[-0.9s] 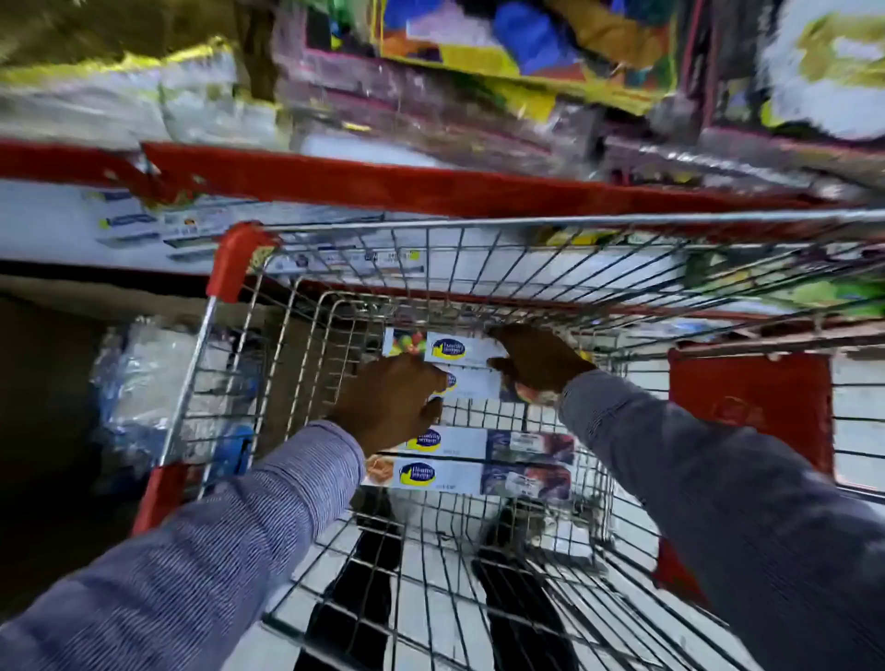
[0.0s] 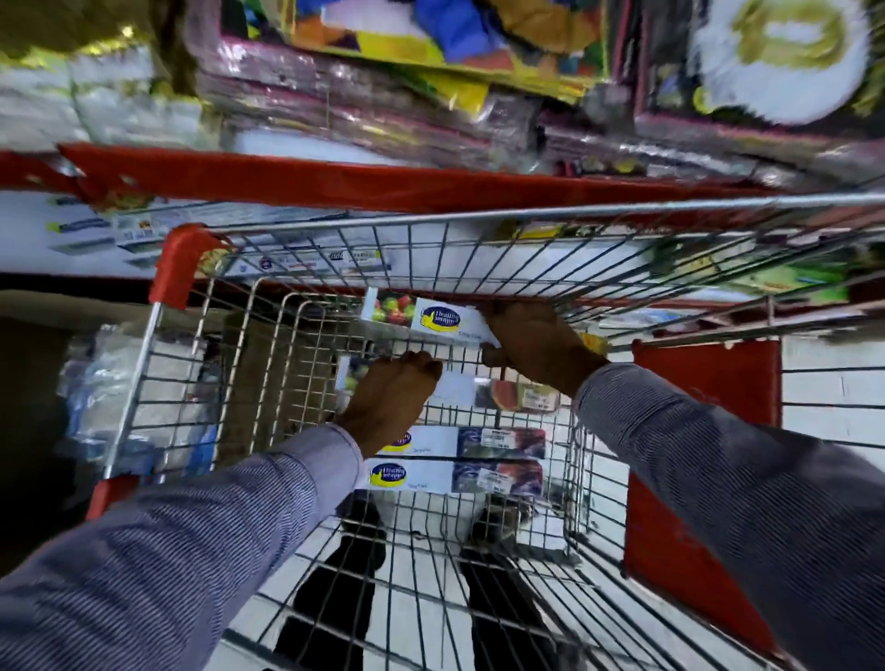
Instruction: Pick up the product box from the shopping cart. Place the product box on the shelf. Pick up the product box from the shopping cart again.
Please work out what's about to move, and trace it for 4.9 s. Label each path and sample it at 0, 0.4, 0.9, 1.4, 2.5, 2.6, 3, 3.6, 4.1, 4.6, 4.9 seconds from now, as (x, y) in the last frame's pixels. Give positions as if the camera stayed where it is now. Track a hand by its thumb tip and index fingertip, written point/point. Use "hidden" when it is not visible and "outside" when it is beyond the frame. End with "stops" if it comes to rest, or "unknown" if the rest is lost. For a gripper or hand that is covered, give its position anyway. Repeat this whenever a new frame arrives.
light blue wrap box with fruit pictures: (477, 325) (519, 267) hidden hidden hidden hidden hidden hidden hidden hidden hidden
light blue wrap box with fruit pictures: (448, 387) (505, 416) hidden hidden hidden hidden hidden hidden hidden hidden hidden
light blue cling film box with purple end: (451, 441) (451, 441) (451, 441) (451, 441) (451, 441) (451, 441) (451, 441) (451, 441) (451, 441) (437, 440) (467, 403)
left hand: (391, 397)/(420, 375) (423, 451)/(468, 357) unknown
right hand: (487, 348)/(485, 303) (527, 305)/(521, 233) unknown

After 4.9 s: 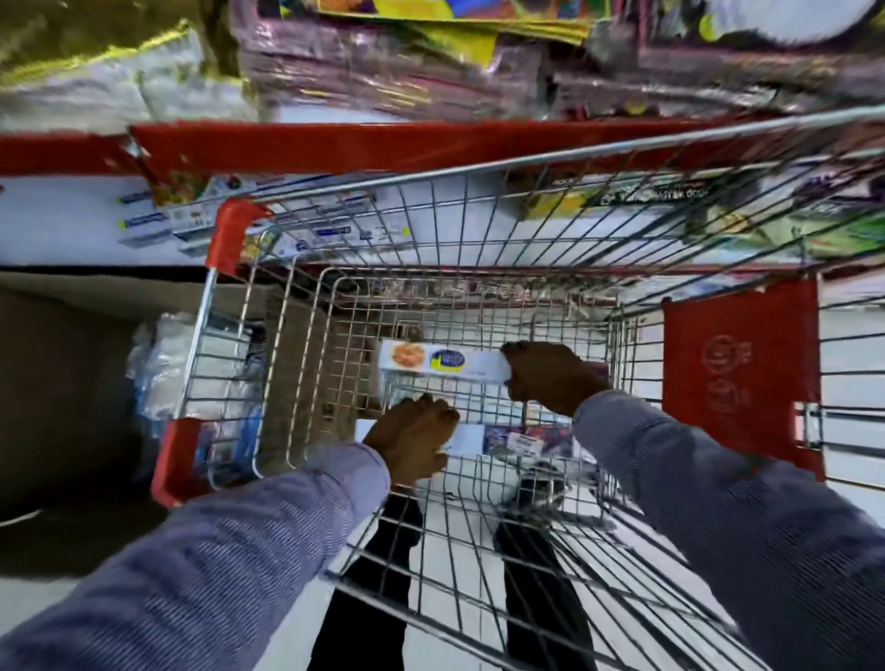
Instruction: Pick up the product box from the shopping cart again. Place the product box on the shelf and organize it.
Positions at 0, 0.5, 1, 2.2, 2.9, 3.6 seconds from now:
light blue cling film box with purple end: (494, 367) (524, 295) hidden hidden hidden hidden
light blue cling film box with purple end: (466, 440) (476, 411) hidden hidden hidden hidden
left hand: (442, 454)/(447, 416) (449, 431)/(461, 384) unknown
right hand: (510, 387)/(505, 360) (539, 317)/(532, 259) unknown

